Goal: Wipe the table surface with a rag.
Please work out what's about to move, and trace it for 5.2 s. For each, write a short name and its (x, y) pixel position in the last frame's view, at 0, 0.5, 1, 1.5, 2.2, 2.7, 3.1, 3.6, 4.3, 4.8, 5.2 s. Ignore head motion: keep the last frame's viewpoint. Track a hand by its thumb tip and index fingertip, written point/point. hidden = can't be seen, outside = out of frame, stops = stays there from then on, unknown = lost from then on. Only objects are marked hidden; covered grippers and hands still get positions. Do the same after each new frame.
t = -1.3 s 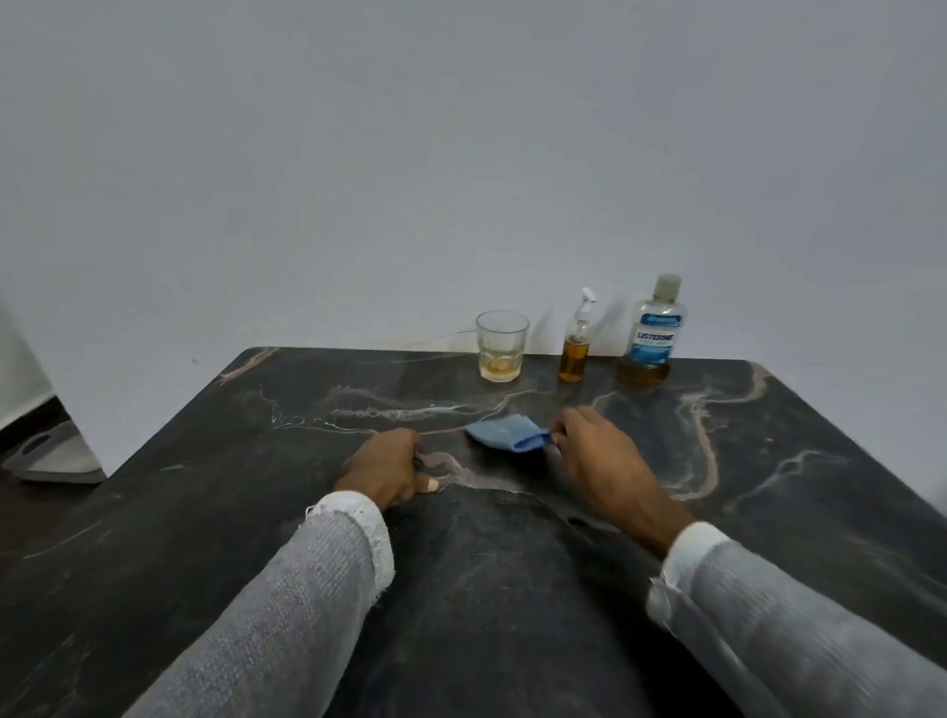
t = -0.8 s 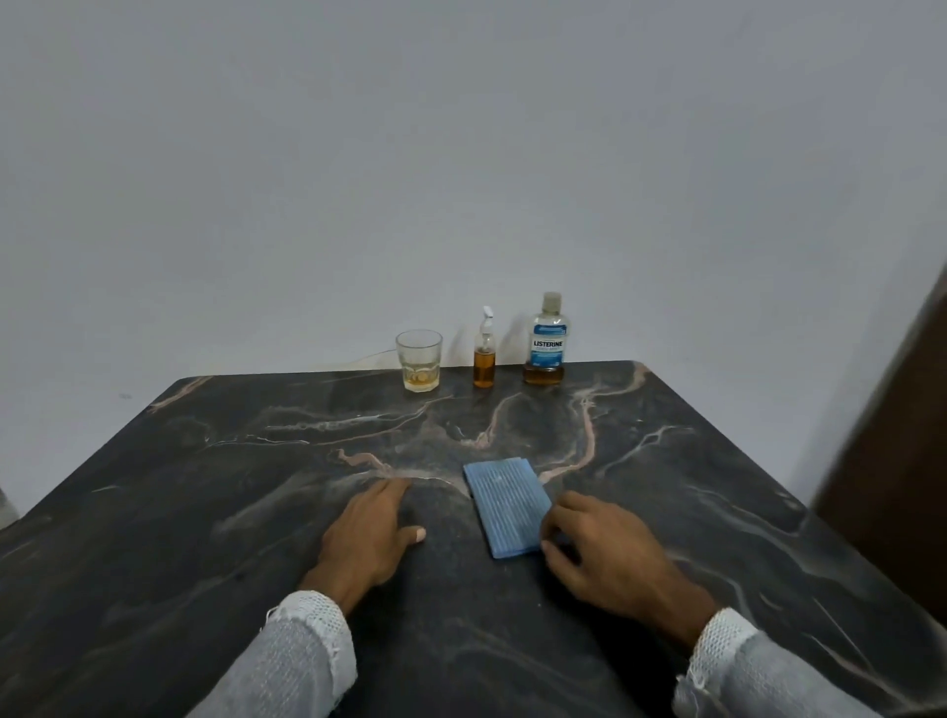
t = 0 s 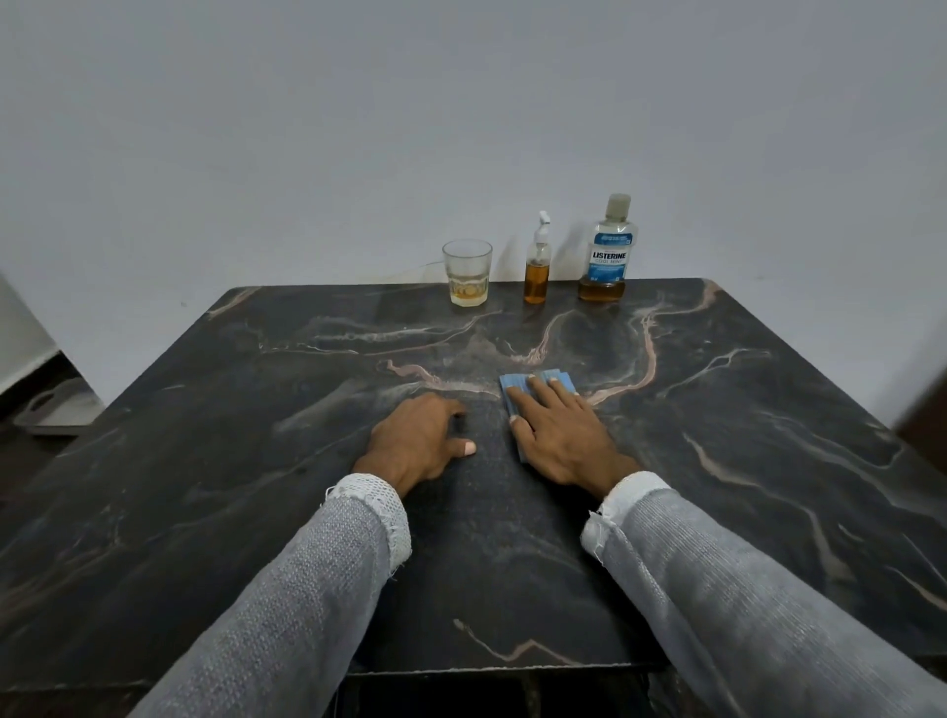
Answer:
blue folded rag: (539, 407) (623, 396) (537, 419) (535, 351) (507, 336) (404, 414) (545, 413) (408, 471) (431, 444) (576, 344) (478, 367)
left hand: (474, 443)/(464, 403) (475, 441)/(465, 403) (459, 429)/(459, 400) (401, 370)/(406, 350) (347, 334)/(376, 323) (331, 328)/(368, 330) (359, 334)/(390, 339) (313, 330)/(360, 335) (361, 340)/(381, 346) (411, 350)/(423, 361) (416, 355)/(424, 362)
right hand: (513, 416)/(511, 384) (608, 395)/(612, 374) (513, 418)/(512, 384) (509, 348)/(521, 331) (484, 331)/(492, 318) (372, 419)/(357, 397) (522, 410)/(517, 378) (386, 481)/(364, 438) (409, 453)/(398, 409) (551, 342)/(558, 332) (456, 366)/(449, 346)

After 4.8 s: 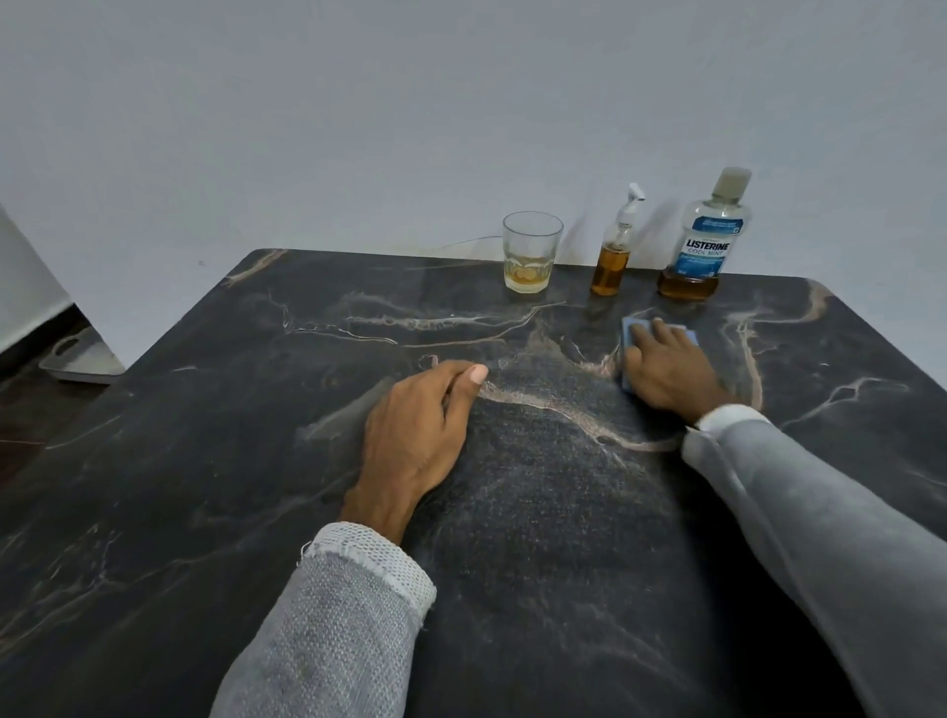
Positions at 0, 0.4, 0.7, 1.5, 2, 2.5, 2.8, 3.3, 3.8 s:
blue folded rag: (658, 352) (539, 373) (668, 410) (518, 482) (587, 381) (499, 381) (450, 327) (448, 283) (447, 281)
left hand: (475, 361)/(481, 368) (479, 367)/(481, 368) (482, 365)/(479, 371) (477, 362)/(476, 375) (469, 359)/(471, 377) (437, 353)/(439, 346) (425, 327)/(428, 319) stops
right hand: (629, 349)/(634, 335) (515, 371)/(505, 343) (645, 405)/(638, 372) (484, 485)/(482, 427) (553, 378)/(566, 349) (470, 409)/(488, 362) (426, 351)/(436, 321) (424, 295)/(444, 269) (434, 295)/(448, 286)

